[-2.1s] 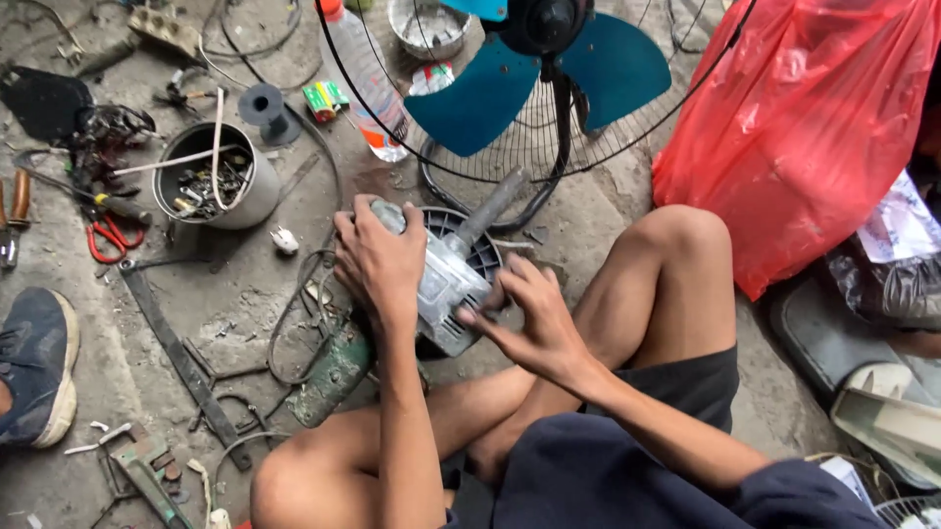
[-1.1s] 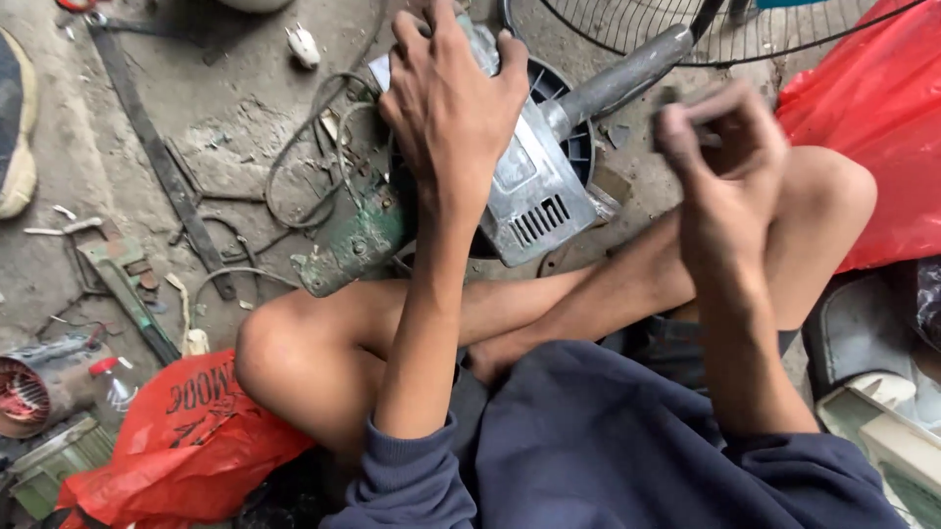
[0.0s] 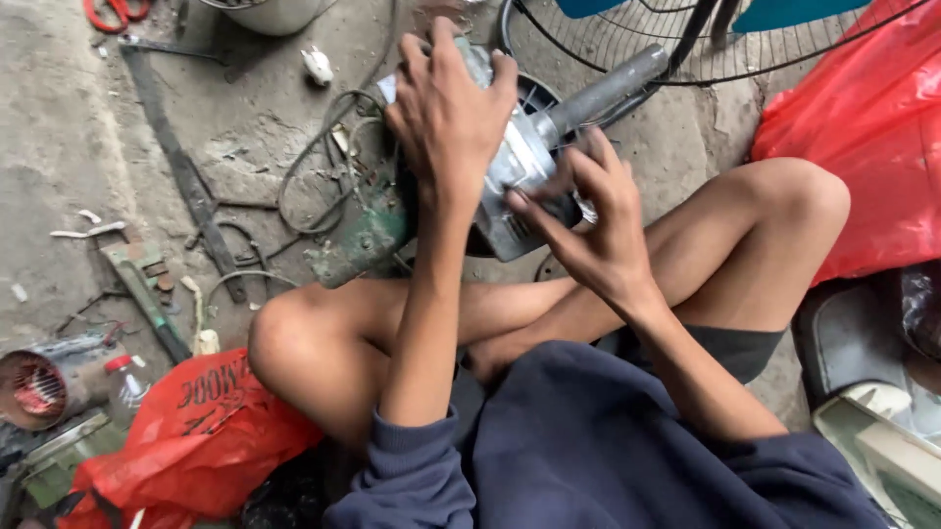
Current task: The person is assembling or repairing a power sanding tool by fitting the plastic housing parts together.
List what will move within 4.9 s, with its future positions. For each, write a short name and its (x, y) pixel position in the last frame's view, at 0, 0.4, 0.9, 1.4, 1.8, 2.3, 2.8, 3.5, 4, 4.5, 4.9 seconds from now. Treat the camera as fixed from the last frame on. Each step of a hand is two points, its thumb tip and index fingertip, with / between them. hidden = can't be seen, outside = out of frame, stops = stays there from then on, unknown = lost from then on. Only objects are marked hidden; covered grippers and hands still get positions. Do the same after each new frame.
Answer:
grey and green power tool with side handle: (507, 162) (505, 158) (512, 164) (508, 161) (512, 172) (508, 182) (510, 176) (508, 171) (518, 173) (514, 170) (504, 175)
small folded piece of sandpaper: (538, 200) (586, 147) (539, 216) (527, 201) (525, 205) (671, 149) (536, 219) (531, 181) (584, 204) (535, 188) (563, 144)
left hand: (501, 57)/(449, 35) (502, 49)/(454, 35) (503, 51)/(453, 27) (499, 59)/(447, 33) (503, 76)/(451, 44) (497, 71)/(456, 72) (494, 67)/(448, 45) (508, 64)/(451, 61) (504, 55)/(463, 53) (507, 69)/(457, 43) (504, 67)/(459, 34)
right hand: (510, 203)/(548, 207) (564, 157)/(592, 160) (508, 222)/(551, 224) (502, 200)/(553, 218) (510, 213)/(545, 217) (669, 160)/(682, 132) (511, 221)/(550, 226) (512, 186)/(548, 198) (570, 211)/(593, 195) (516, 194)/(547, 201) (551, 152)/(572, 161)

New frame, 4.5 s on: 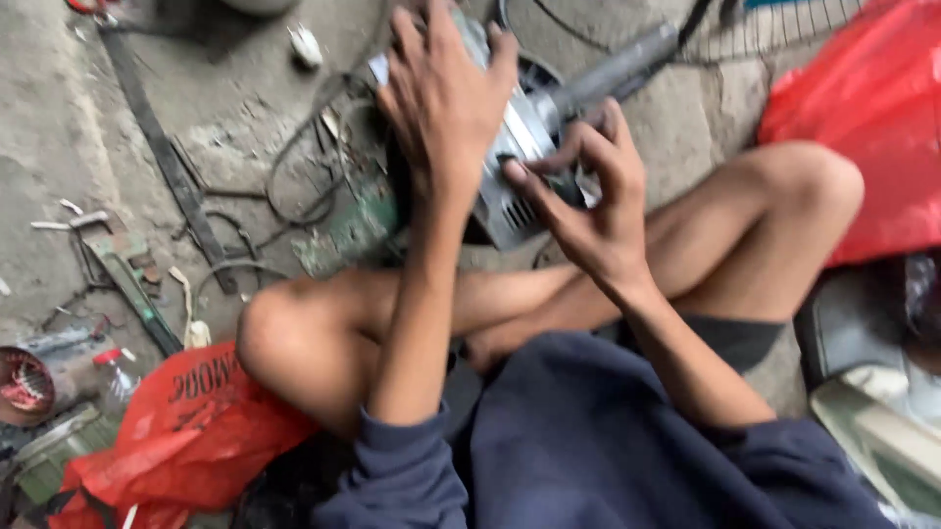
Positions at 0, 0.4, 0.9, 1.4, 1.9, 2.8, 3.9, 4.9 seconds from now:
small folded piece of sandpaper: (529, 166) (559, 116) (565, 197) (557, 187) (555, 162) (557, 184) (592, 104) (530, 161)
left hand: (497, 34)/(442, 5) (494, 32)/outside (496, 26)/(458, 21) (491, 26)/(457, 21) (496, 30)/(462, 24) (502, 30)/outside (489, 31)/(441, 14) (492, 23)/outside
right hand: (509, 173)/(542, 179) (545, 126)/(569, 136) (540, 205)/(555, 190) (534, 189)/(552, 181) (532, 159)/(546, 151) (545, 190)/(566, 175) (585, 103)/(602, 92) (508, 162)/(539, 167)

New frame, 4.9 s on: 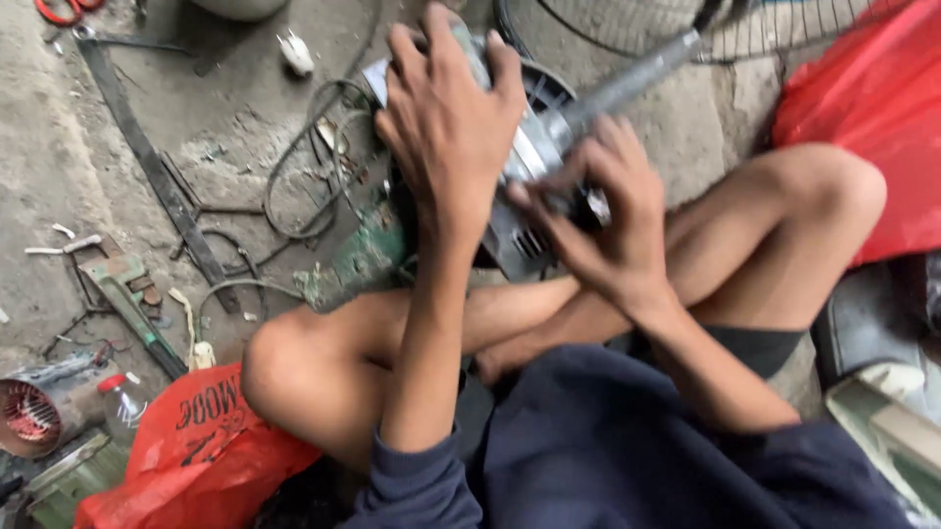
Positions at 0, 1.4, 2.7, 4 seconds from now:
grey and green power tool with side handle: (519, 165) (534, 194) (529, 190) (528, 169)
small folded piece of sandpaper: (538, 193) (626, 221) (550, 226) (650, 239)
left hand: (498, 42)/(442, 14) (519, 58)/(484, 51) (507, 59)/(455, 44) (519, 45)/(482, 37)
right hand: (515, 193)/(547, 200) (609, 230)/(622, 215) (538, 230)/(570, 232) (626, 250)/(636, 235)

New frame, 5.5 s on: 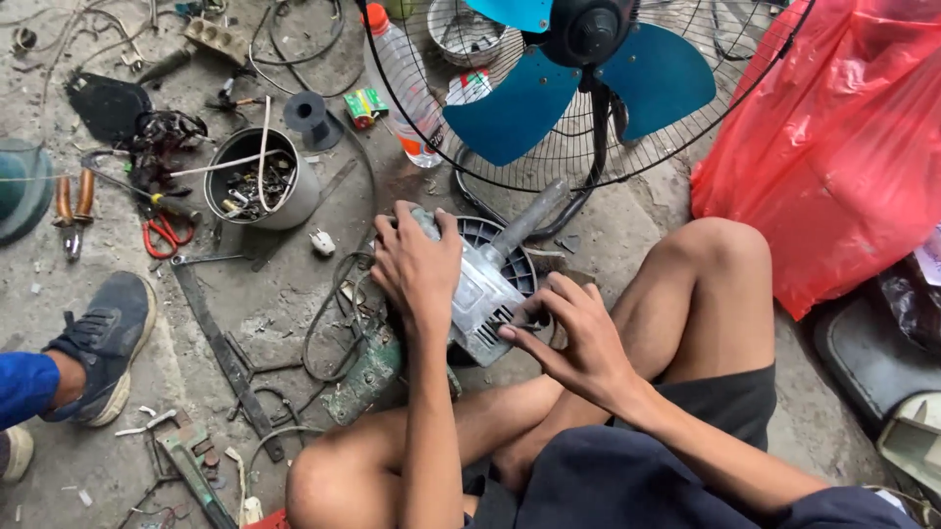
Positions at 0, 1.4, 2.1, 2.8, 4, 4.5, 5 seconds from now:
small folded piece of sandpaper: (516, 323) (496, 339) (469, 323) (483, 340) (524, 317) (475, 309) (501, 327)
left hand: (440, 215)/(421, 217) (435, 216)/(392, 203) (429, 219)/(389, 210) (425, 218)/(385, 211) (423, 219)/(390, 219) (433, 213)/(409, 207) (431, 207)/(404, 200)
right hand: (502, 330)/(520, 324) (480, 349)/(497, 339) (449, 327)/(476, 321) (473, 347)/(488, 329) (515, 326)/(529, 308) (452, 309)/(485, 306) (482, 332)/(520, 332)

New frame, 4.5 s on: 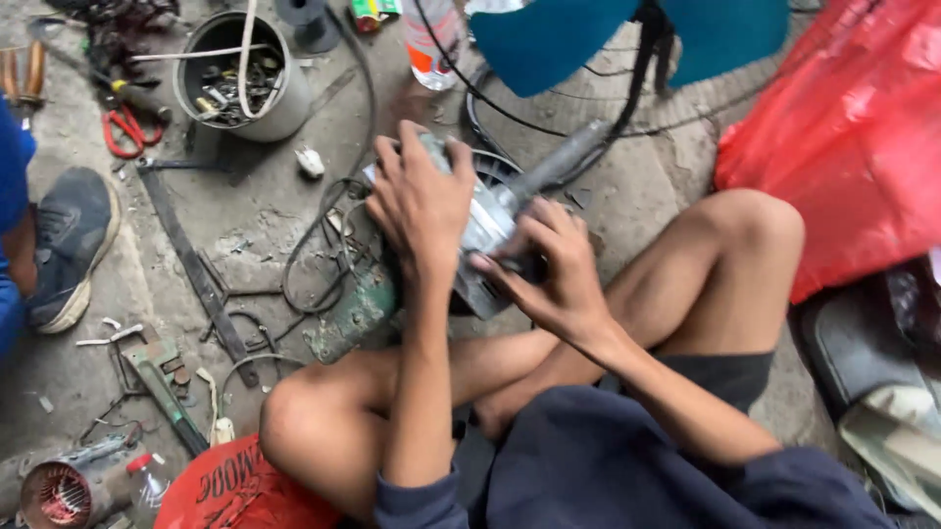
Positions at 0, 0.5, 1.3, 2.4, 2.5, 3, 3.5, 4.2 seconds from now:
small folded piece of sandpaper: (494, 260) (521, 283) (515, 265) (489, 285) (497, 299) (479, 276) (485, 270) (467, 253)
left hand: (452, 146)/(423, 137) (448, 140)/(416, 129) (450, 130)/(410, 108) unknown
right hand: (469, 257)/(506, 258) (499, 287)/(542, 290) (495, 269)/(534, 270) (469, 285)/(514, 291) (478, 298)/(521, 304) (462, 284)/(505, 286) (459, 285)/(505, 289) (460, 262)/(504, 261)

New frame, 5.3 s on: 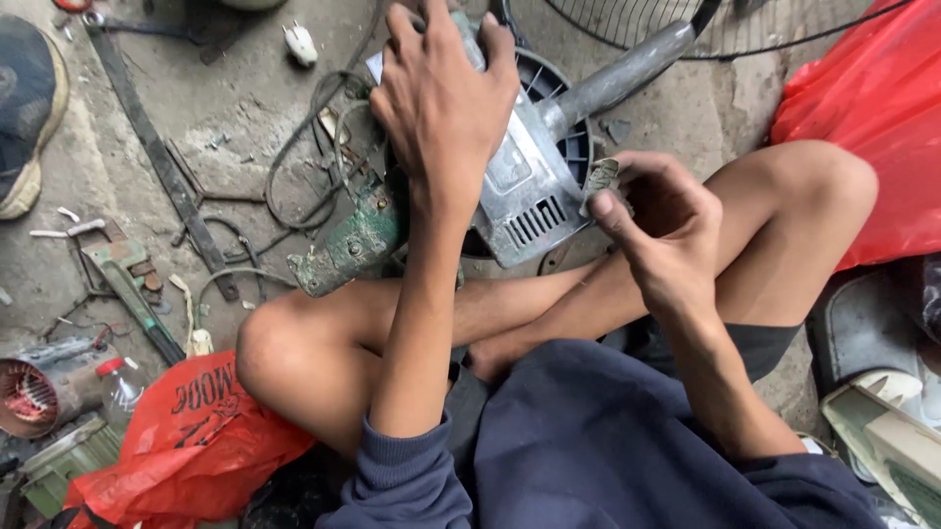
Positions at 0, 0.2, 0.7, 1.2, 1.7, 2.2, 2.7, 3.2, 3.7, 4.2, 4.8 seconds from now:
grey and green power tool with side handle: (510, 166) (510, 163) (509, 144) (505, 143) (510, 148) (529, 154) (536, 152) (520, 164) (525, 168) (528, 181) (530, 190)
small folded piece of sandpaper: (601, 182) (593, 190) (576, 187) (579, 205) (572, 190) (579, 168) (583, 189) (557, 170) (559, 194) (567, 218) (565, 227)
left hand: (487, 24)/(440, 9) (497, 21)/outside (508, 17)/(467, 5) (506, 16)/(471, 9) (509, 29)/(473, 23) (520, 25)/(487, 21) (523, 22)/(483, 5) (509, 29)/(467, 7) (507, 29)/(466, 14) (502, 37)/(458, 11) (497, 43)/(457, 23)
right hand: (594, 201)/(606, 173) (581, 202)/(595, 173) (566, 202)/(580, 184) (562, 206)/(599, 198) (558, 197)/(593, 183) (558, 189)/(623, 122) (560, 205)/(636, 133) (553, 198)/(616, 133) (552, 212)/(614, 153) (554, 230)/(612, 170) (548, 241)/(609, 183)

